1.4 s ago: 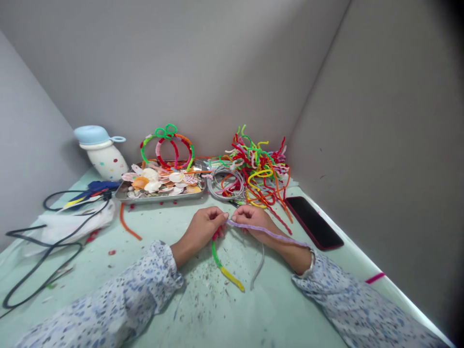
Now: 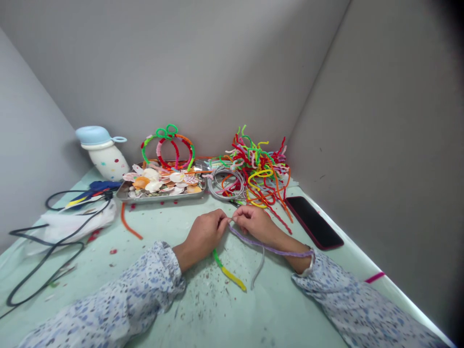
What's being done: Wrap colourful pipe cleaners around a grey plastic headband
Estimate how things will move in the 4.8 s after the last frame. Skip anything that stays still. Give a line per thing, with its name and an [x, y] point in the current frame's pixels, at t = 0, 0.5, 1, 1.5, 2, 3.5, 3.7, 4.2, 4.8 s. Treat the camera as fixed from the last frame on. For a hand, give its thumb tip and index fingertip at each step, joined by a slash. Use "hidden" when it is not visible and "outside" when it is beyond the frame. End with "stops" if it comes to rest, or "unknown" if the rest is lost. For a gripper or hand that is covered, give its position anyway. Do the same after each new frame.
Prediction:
grey headband partly wrapped in yellow, green and red: [230, 220] [231, 220] [231, 222] [231, 221] [231, 221] [234, 212] [235, 212] [233, 211] [234, 215]
lilac pipe cleaner: [268, 248] [268, 250] [264, 248] [263, 247] [260, 247] [262, 241] [254, 250] [239, 223] [236, 222]
right hand: [236, 219]/[235, 222] [236, 219]/[236, 222] [237, 219]/[236, 222] [237, 219]/[237, 221] [236, 219]/[235, 222] [234, 220]/[232, 217] [233, 227]/[229, 228] [238, 214]/[236, 208] [237, 214]/[236, 216]

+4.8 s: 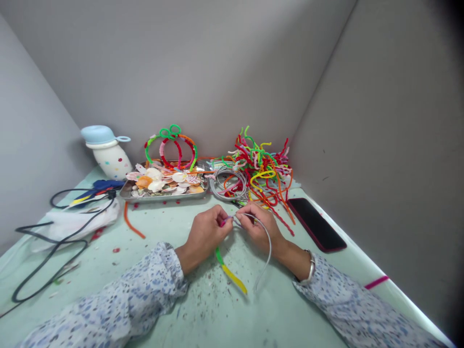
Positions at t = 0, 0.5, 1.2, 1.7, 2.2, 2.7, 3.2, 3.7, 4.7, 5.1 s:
lilac pipe cleaner: [238, 223] [239, 223] [238, 219] [252, 206] [247, 194] [245, 192] [246, 191] [245, 193] [245, 188] [247, 191]
left hand: [231, 220]/[227, 223] [236, 216]/[232, 226] [233, 217]/[236, 225] [233, 218]/[237, 220] [235, 215]/[236, 221] [235, 214]/[233, 220] [235, 220]/[233, 220] [236, 220]/[235, 217] stops

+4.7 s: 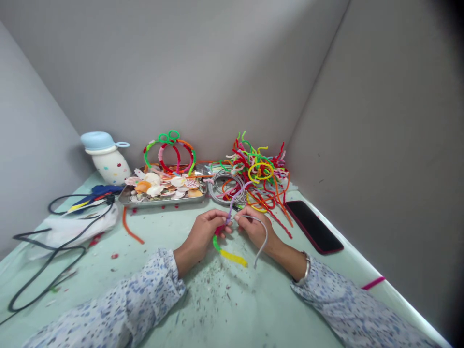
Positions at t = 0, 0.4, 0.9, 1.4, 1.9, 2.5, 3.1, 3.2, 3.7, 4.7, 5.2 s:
lilac pipe cleaner: [241, 191] [244, 194] [251, 199] [252, 199] [261, 205] [261, 209] [262, 212] [263, 210] [266, 210] [267, 258] [266, 260]
left hand: [228, 221]/[230, 218] [231, 223]/[232, 219] [232, 223]/[235, 221] [230, 219]/[233, 220] [233, 218]/[232, 227] [234, 219]/[233, 229] [234, 219]/[232, 228] [234, 219]/[232, 228] [232, 221]/[230, 228] [232, 222]/[231, 222] [233, 224]/[229, 225]

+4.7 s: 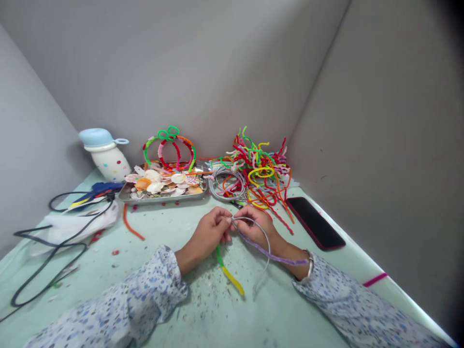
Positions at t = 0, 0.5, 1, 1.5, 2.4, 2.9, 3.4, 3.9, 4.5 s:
grey headband partly wrapped in yellow, green and red: [235, 218] [233, 218] [235, 219] [234, 221] [235, 224] [233, 229] [233, 218] [232, 221] [235, 226]
lilac pipe cleaner: [268, 255] [268, 258] [266, 256] [254, 245] [240, 222] [239, 222] [238, 219] [234, 223] [253, 200]
left hand: [234, 220]/[232, 219] [234, 221]/[230, 223] [236, 221]/[232, 223] [236, 224]/[232, 227] [235, 227]/[230, 228] [233, 230]/[231, 230] [230, 219]/[226, 222] [235, 222]/[230, 223] [237, 228]/[234, 230]
right hand: [237, 222]/[236, 220] [235, 222]/[233, 220] [237, 222]/[234, 222] [238, 225]/[236, 223] [238, 225]/[233, 224] [239, 226]/[233, 226] [242, 210]/[239, 220] [235, 219]/[233, 225] [235, 216]/[238, 224]

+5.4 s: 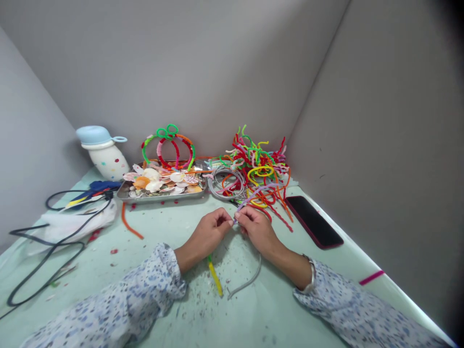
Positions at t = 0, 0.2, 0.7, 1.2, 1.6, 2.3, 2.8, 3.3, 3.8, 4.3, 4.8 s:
lilac pipe cleaner: [255, 193] [255, 193] [257, 191] [257, 196] [257, 200] [258, 196] [261, 203] [265, 225] [274, 221] [275, 241] [258, 263]
right hand: [237, 213]/[239, 223] [237, 214]/[240, 222] [238, 215]/[240, 222] [235, 218]/[235, 218] [235, 222]/[234, 221] [234, 219]/[234, 219] [234, 218]/[234, 219] [236, 221]/[232, 221] [236, 219]/[234, 219] [233, 222]/[234, 221] [233, 225]/[234, 224]

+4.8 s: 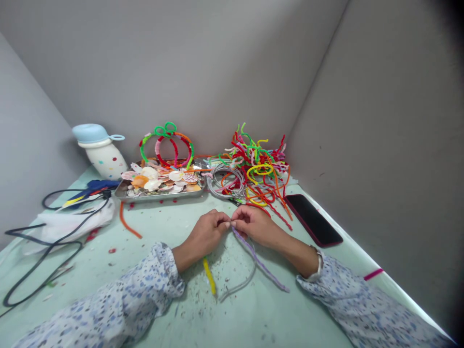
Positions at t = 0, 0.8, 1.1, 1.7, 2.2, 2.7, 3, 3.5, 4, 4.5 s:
lilac pipe cleaner: [257, 261] [254, 264] [253, 273] [252, 268] [251, 269] [255, 255] [259, 252] [251, 241] [239, 221] [236, 229]
left hand: [229, 223]/[232, 229] [229, 224]/[230, 229] [229, 225]/[230, 229] [229, 224]/[230, 229] [229, 225]/[231, 230] [228, 217]/[230, 219] [229, 215]/[230, 216] [231, 216]/[230, 219] [235, 222]/[232, 225] [233, 228]/[231, 229]
right hand: [232, 223]/[233, 222] [233, 226]/[233, 223] [234, 227]/[232, 224] [238, 225]/[233, 225] [238, 226]/[233, 226] [237, 212]/[235, 213] [231, 219]/[233, 221] [234, 220]/[233, 219] [238, 225]/[233, 225] [241, 227]/[233, 230]

